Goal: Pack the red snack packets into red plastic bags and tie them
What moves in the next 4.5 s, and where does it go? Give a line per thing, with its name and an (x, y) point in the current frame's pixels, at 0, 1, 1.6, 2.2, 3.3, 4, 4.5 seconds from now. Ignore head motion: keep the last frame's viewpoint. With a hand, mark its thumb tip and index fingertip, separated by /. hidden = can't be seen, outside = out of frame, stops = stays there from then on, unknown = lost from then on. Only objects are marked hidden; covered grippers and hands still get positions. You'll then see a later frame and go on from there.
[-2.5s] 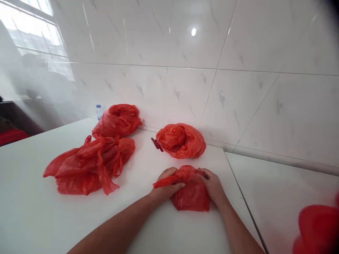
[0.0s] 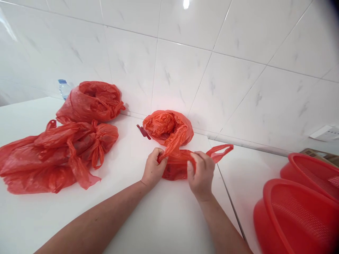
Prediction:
red plastic bag: (178, 163) (180, 163) (180, 166) (182, 167) (181, 169) (183, 171) (184, 169)
red snack packet with yellow picture: hidden (181, 167) (178, 163) (178, 161) (179, 161) (182, 164) (184, 160)
left hand: (165, 158)/(164, 158) (174, 168)/(177, 166) (163, 162)/(169, 149) (170, 166)/(170, 147) (166, 161)/(167, 148) (171, 160)/(166, 145) (180, 174)/(190, 168)
right hand: (192, 162)/(194, 154) (178, 172)/(184, 157) (192, 160)/(191, 161) (196, 160)/(192, 162) (195, 160)/(193, 167) (187, 162)/(184, 159) (188, 163)/(184, 162)

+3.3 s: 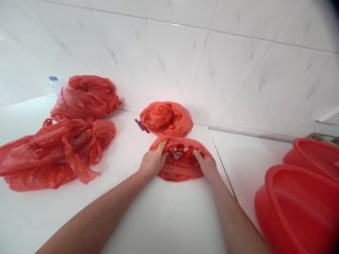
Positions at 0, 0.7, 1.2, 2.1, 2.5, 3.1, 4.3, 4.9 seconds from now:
left hand: (165, 153)/(165, 141) (169, 152)/(163, 138) (179, 165)/(189, 159) (173, 165)/(172, 149) (171, 163)/(171, 146) (162, 158)/(169, 143) (172, 158)/(168, 140) (170, 151)/(167, 145)
right hand: (194, 150)/(192, 157) (185, 153)/(183, 151) (187, 154)/(183, 153) (184, 157)/(183, 152) (178, 162)/(177, 151) (180, 163)/(180, 148) (179, 165)/(181, 149) (184, 154)/(183, 149)

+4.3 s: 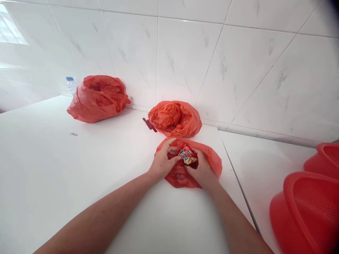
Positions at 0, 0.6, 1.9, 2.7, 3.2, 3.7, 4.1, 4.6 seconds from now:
red snack packet with yellow picture: (187, 156) (184, 156) (185, 156) (189, 153) (197, 151) (190, 154) stops
dark red snack packet with white label: hidden hidden hidden hidden (188, 162) (187, 164) (181, 170) (180, 168)
left hand: (180, 157)/(176, 140) (178, 151)/(175, 145) (178, 152)/(175, 146) (176, 153)/(177, 144) (182, 161)/(185, 160) (180, 160)/(184, 160) (180, 157)/(181, 154) (179, 156)/(179, 157)
right hand: (187, 165)/(189, 149) (192, 155)/(191, 149) (195, 152)/(191, 149) (199, 151)/(196, 148) (208, 150)/(205, 146) (200, 153)/(199, 145) (178, 176)/(174, 170) (184, 174)/(176, 163)

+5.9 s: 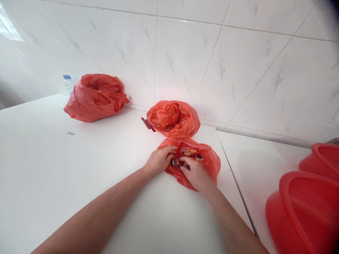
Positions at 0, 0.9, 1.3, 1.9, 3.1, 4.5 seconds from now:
dark red snack packet with white label: (178, 162) (184, 163) (187, 162) (186, 162) stops
left hand: (170, 156)/(178, 149) (177, 161)/(179, 152) (178, 166)/(180, 153) (173, 157)/(177, 146) (181, 166)/(184, 167) (178, 164)/(183, 158)
right hand: (183, 166)/(177, 163) (191, 158)/(192, 148) (197, 156)/(198, 153) (202, 154)/(199, 151) (192, 159)/(195, 153) (205, 155)/(204, 152)

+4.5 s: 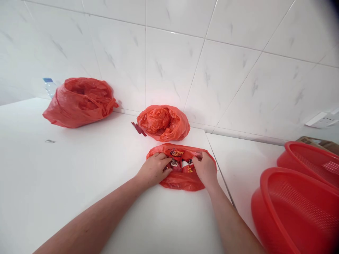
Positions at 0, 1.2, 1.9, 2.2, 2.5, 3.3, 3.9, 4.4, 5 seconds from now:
left hand: (170, 169)/(174, 162) (170, 170)/(173, 161) (158, 160)/(168, 156) (159, 159)/(168, 156) (160, 159)/(168, 157) (165, 160)/(169, 159) (171, 169)/(173, 161) (171, 167)/(171, 166) (170, 164)/(175, 160)
right hand: (196, 158)/(194, 155) (195, 157)/(193, 154) (174, 171)/(177, 165) (175, 164)/(177, 161) (176, 167)/(176, 160) (176, 168)/(176, 166) (176, 168)/(175, 163) (174, 167)/(173, 166) (176, 166)/(175, 164)

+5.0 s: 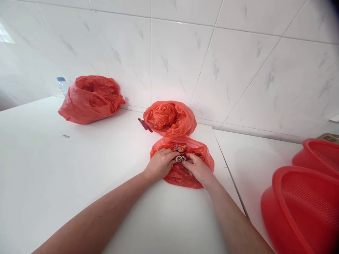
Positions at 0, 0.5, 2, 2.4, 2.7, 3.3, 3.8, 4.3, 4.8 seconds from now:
left hand: (176, 159)/(181, 155) (174, 159)/(180, 154) (177, 164)/(180, 153) (174, 162)/(177, 157) (172, 158)/(177, 156) (170, 156)/(174, 157) (173, 157)/(176, 155) (171, 157)/(174, 159) (163, 150)/(168, 150)
right hand: (183, 161)/(181, 159) (193, 154)/(191, 149) (187, 158)/(185, 158) (188, 156)/(185, 152) (188, 156)/(186, 158) (186, 159)/(181, 155) (187, 154)/(182, 159) (181, 158)/(179, 158) (187, 157)/(183, 161)

